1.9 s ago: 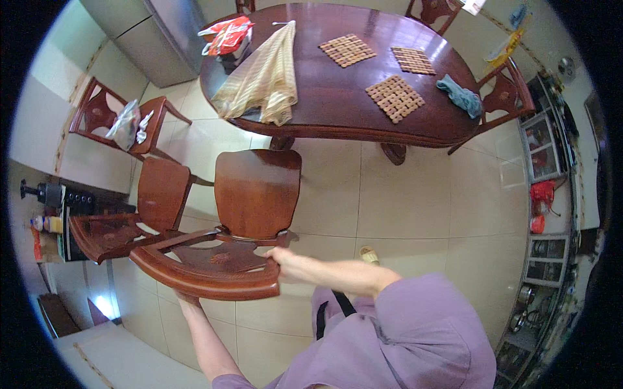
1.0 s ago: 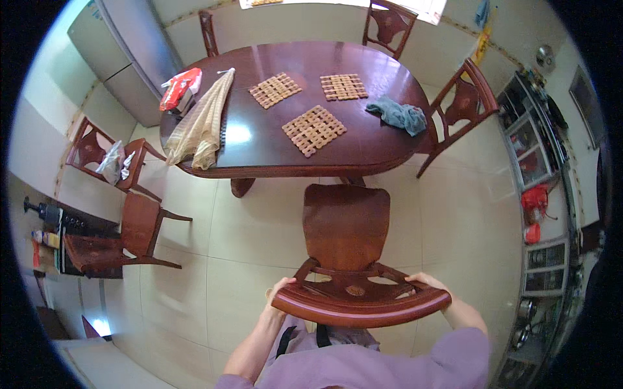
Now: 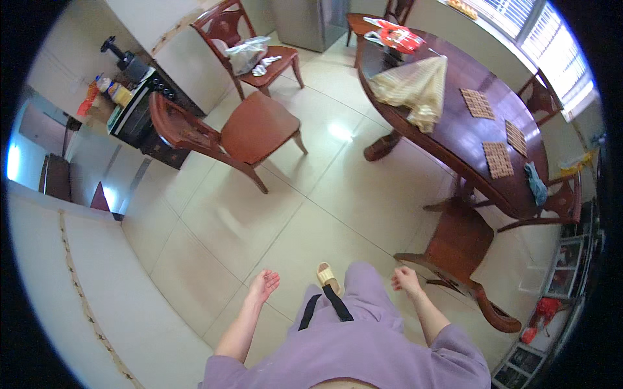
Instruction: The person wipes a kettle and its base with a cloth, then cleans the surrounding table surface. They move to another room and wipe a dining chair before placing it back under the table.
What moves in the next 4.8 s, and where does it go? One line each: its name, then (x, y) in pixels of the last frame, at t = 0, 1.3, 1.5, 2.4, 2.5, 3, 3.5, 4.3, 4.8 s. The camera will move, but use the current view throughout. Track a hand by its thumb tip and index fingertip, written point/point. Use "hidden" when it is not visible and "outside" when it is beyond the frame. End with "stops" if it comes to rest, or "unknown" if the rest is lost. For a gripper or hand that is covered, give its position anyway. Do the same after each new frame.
wooden dining chair: (229, 136) (230, 138) (239, 132) (373, 202) (380, 205) (382, 206) (372, 183) stops
left hand: (267, 268)/(272, 271) (173, 111)/(181, 116) (182, 105)/(190, 111) (321, 172)/(322, 180) (331, 180)/(332, 188) (350, 194)/(352, 204) (242, 132)/(245, 140) (181, 37)/(182, 38) (217, 10)/(220, 16)
right hand: (396, 271)/(394, 274) (217, 160)/(218, 163) (238, 152)/(239, 154) (419, 246)/(413, 248) (429, 249)/(423, 249) (429, 275)/(427, 273) (308, 237)/(303, 236) (238, 75)/(236, 79) (214, 68)/(203, 71)

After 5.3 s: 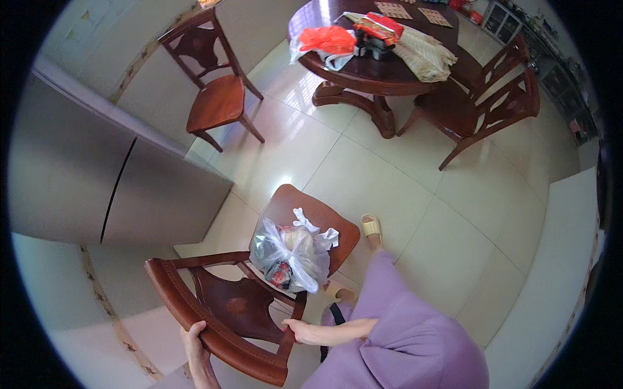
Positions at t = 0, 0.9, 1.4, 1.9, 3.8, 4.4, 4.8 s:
wooden dining chair with a plastic bag: (263, 282) (269, 276) (257, 289) (263, 290) (205, 272) stops
wooden dining chair: (212, 83) (212, 83) (212, 83) (212, 83) (157, 166) (182, 126) (182, 118)
left hand: (201, 325)/(195, 312) (210, 316)/(206, 305) (213, 322)/(209, 310) (222, 325)/(223, 306) (87, 128)/(83, 120) (93, 91)/(91, 94) (96, 89)/(94, 94)
right hand: (280, 321)/(281, 325) (287, 296)/(288, 299) (294, 293)/(297, 297) (326, 299)/(319, 294) (192, 223)/(199, 223) (235, 134)/(241, 133) (233, 173)/(244, 175)

